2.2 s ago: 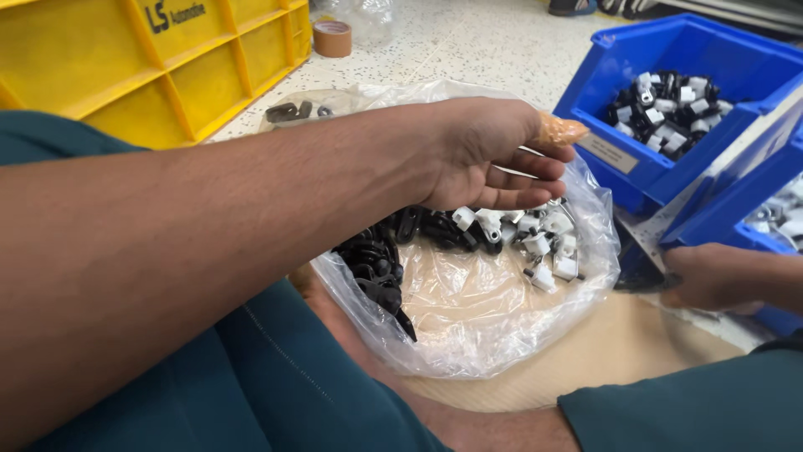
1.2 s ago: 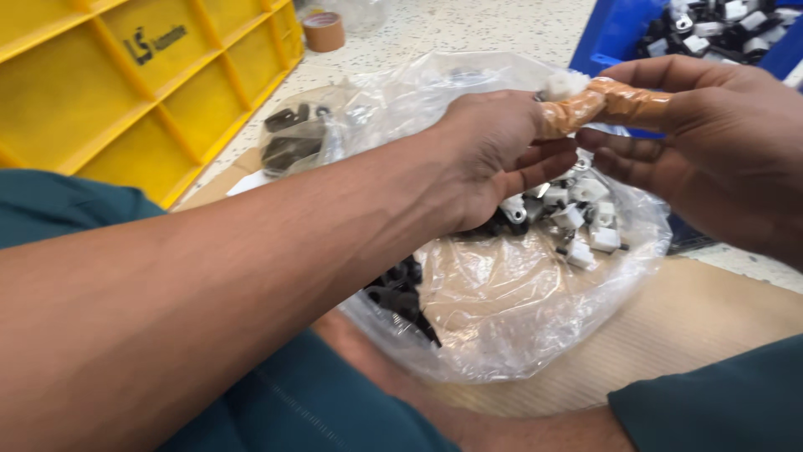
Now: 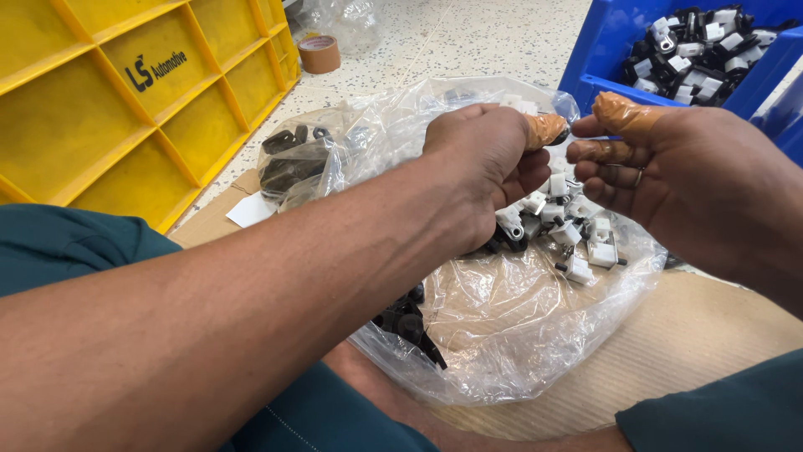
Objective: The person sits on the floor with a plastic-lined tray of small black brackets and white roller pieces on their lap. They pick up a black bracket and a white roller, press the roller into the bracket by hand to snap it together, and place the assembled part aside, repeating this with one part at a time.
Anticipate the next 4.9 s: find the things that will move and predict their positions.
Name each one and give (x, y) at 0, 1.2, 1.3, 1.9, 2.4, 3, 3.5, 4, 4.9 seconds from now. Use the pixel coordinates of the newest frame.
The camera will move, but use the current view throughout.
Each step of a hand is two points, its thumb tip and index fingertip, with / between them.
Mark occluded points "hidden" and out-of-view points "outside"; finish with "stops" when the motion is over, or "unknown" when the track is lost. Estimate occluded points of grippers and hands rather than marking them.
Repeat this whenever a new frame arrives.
assembled black bracket with white roller: (560, 132) (589, 103) (597, 108) (580, 97) hidden hidden hidden hidden hidden
white roller piece: hidden hidden hidden hidden hidden (569, 274) (567, 225) (599, 182) (613, 166)
black bracket: hidden hidden hidden hidden hidden hidden (414, 204) (554, 222) (604, 136)
left hand: (548, 131)/(544, 134) (608, 128)/(608, 126) (615, 131)/(613, 136) (583, 107)/(595, 123) (474, 187)/(475, 161) (467, 241)/(470, 234) (448, 166)/(444, 182) (546, 213)/(548, 224) (568, 172)/(581, 143)
right hand: (612, 98)/(581, 129) (624, 82)/(592, 89) (619, 82)/(583, 89) (629, 75)/(581, 94) (633, 125)/(611, 119) (565, 309)/(546, 274) (566, 226)/(549, 214) (590, 207)/(580, 181) (649, 163)/(605, 166)

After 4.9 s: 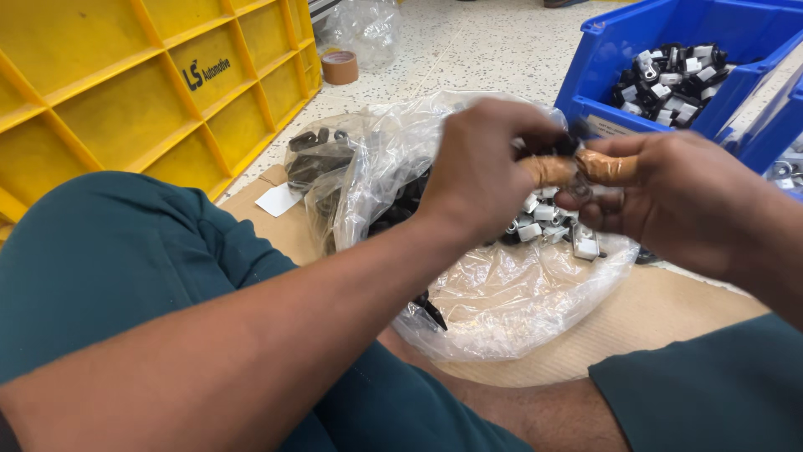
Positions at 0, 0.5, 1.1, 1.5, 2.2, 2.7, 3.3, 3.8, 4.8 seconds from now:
white roller piece: (580, 166) (574, 144) (564, 126) (557, 147) (606, 143) (604, 155) (547, 121) (546, 115) (555, 120)
black bracket: (568, 139) (561, 170) (564, 155) (558, 170) (598, 164) (593, 177) (527, 130) hidden hidden
left hand: (541, 166)/(552, 145) (551, 152)/(563, 163) (536, 148)/(551, 134) (545, 145)/(561, 156) (583, 123)/(590, 143) (591, 138)/(588, 152) (553, 146)/(544, 133) (553, 134)/(564, 130) (568, 137)/(574, 142)
right hand: (605, 164)/(574, 166) (586, 157)/(572, 144) (594, 144)/(569, 143) (597, 111)/(567, 139) (597, 97)/(567, 107) (587, 104)/(555, 121) (586, 131)/(556, 140) (579, 120)/(564, 127) (594, 114)/(566, 124)

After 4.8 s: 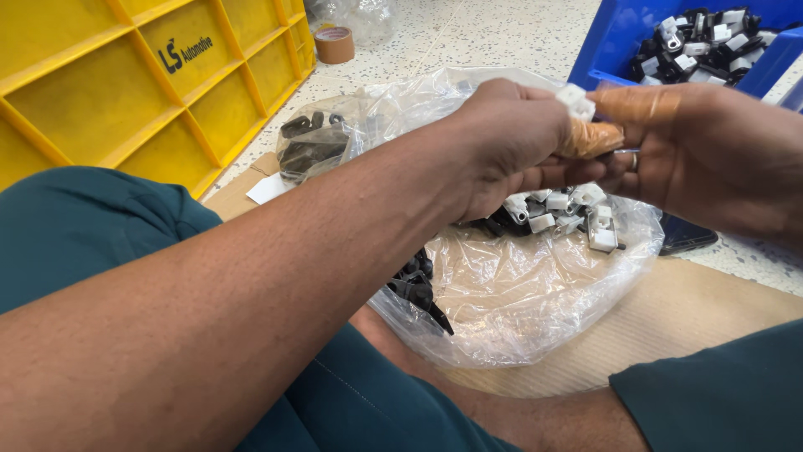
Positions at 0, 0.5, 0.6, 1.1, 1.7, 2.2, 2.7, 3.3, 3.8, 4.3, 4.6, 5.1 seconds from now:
white roller piece: hidden hidden hidden (569, 199) (589, 107) (589, 102) (588, 121) (602, 83) (579, 89) (594, 80) (624, 76) (642, 79)
black bracket: hidden hidden hidden (513, 182) (529, 131) (558, 91) (583, 72) (579, 126) (571, 113) (591, 110) (611, 108) (625, 113)
left hand: (591, 125)/(597, 130) (437, 238)/(452, 236) (431, 255)/(445, 249) (505, 161)/(507, 173) (550, 120)/(556, 134) (546, 115)/(565, 103) (548, 92)/(567, 70) (566, 98)/(576, 99) (550, 91)/(564, 91) (574, 74)/(594, 84) (594, 60)/(609, 79) (609, 60)/(614, 82)
right hand: (620, 96)/(585, 108) (586, 171)/(579, 154) (543, 233)/(550, 207) (575, 199)/(571, 204) (594, 127)/(585, 101) (599, 115)/(582, 99) (605, 104)/(571, 106) (617, 93)/(597, 75) (618, 81)/(591, 84) (617, 64)/(578, 64) (645, 40)/(586, 52) (629, 27)/(582, 40)

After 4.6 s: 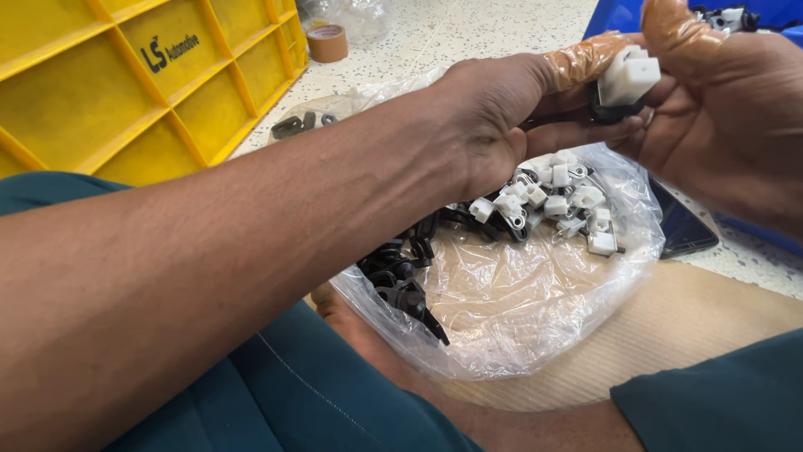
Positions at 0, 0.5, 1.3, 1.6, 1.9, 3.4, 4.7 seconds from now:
white roller piece: (629, 77) (647, 80) (598, 65) (548, 97) (582, 83) hidden hidden
black bracket: (615, 109) (629, 115) (574, 94) (592, 127) hidden hidden hidden
left hand: (597, 59)/(612, 79) (613, 59)/(617, 82) (575, 37)/(579, 82) (575, 113)/(581, 111) (584, 104)/(599, 117) (421, 254)/(435, 239) (561, 116)/(565, 123)
right hand: (651, 38)/(589, 50) (634, 24)/(584, 38) (600, 32)/(558, 66) (629, 73)/(590, 102) (618, 85)/(600, 99) (512, 215)/(511, 188) (636, 99)/(619, 82)

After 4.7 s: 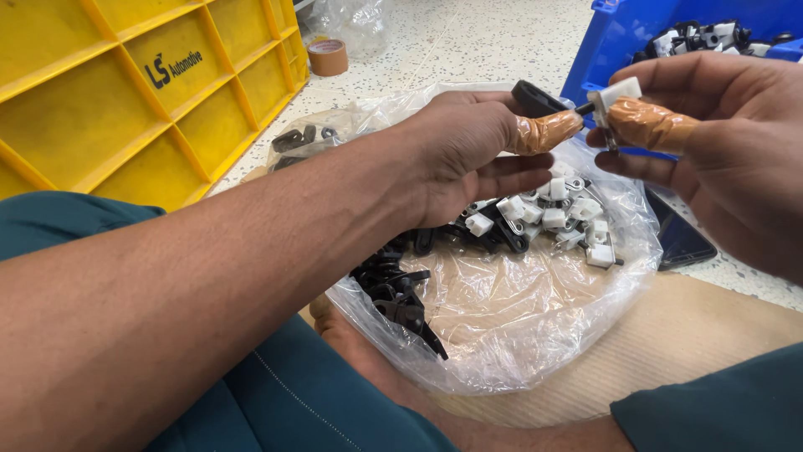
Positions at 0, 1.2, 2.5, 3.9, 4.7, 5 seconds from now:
white roller piece: (617, 99) (602, 96) (613, 96) (629, 80) (572, 100) (580, 91)
black bracket: (540, 102) (584, 123) (600, 127) (613, 117) (596, 139) (615, 128)
left hand: (556, 129)/(560, 136) (571, 115)/(585, 128) (586, 80)/(600, 95) (606, 70)/(599, 91) (577, 110)/(590, 127) (586, 120)/(603, 134)
right hand: (630, 112)/(614, 96) (608, 106)/(602, 88) (624, 87)/(594, 74) (588, 31)/(551, 52) (610, 94)/(587, 110) (634, 91)/(605, 98)

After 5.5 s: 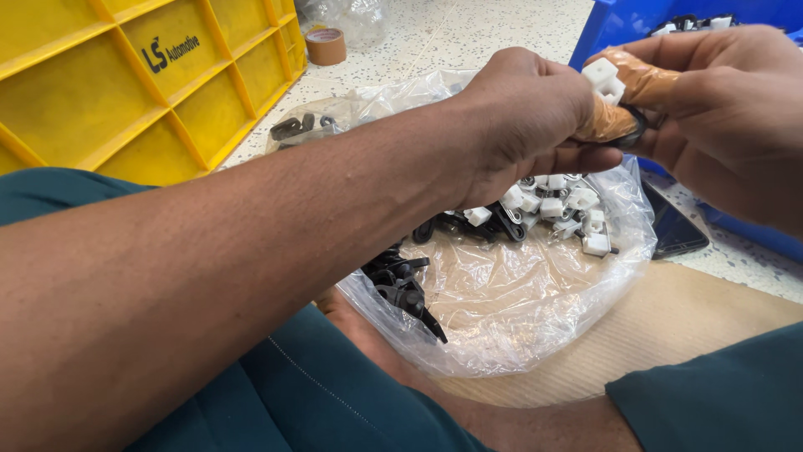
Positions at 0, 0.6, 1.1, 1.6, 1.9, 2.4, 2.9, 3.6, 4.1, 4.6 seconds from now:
white roller piece: hidden hidden (514, 192) (591, 97) (588, 117) (604, 124) (608, 79) (593, 109) (620, 68) (636, 92)
black bracket: hidden hidden hidden (546, 132) (545, 108) (603, 85) (593, 117) (584, 138) (601, 99) (622, 120)
left hand: (610, 102)/(615, 116) (479, 136)/(481, 126) (437, 250)/(449, 231) (529, 122)/(540, 134) (549, 110)/(559, 113) (574, 97)/(580, 76) (571, 98)/(585, 108) (567, 105)/(584, 114) (604, 44)/(614, 68) (628, 66)/(631, 88)
right hand: (632, 62)/(599, 73) (648, 43)/(631, 51) (517, 200)/(518, 182) (593, 117)/(585, 98) (587, 132)/(578, 104) (621, 106)/(580, 101) (617, 95)/(599, 69) (631, 55)/(605, 68) (633, 57)/(594, 44) (642, 44)/(605, 45)

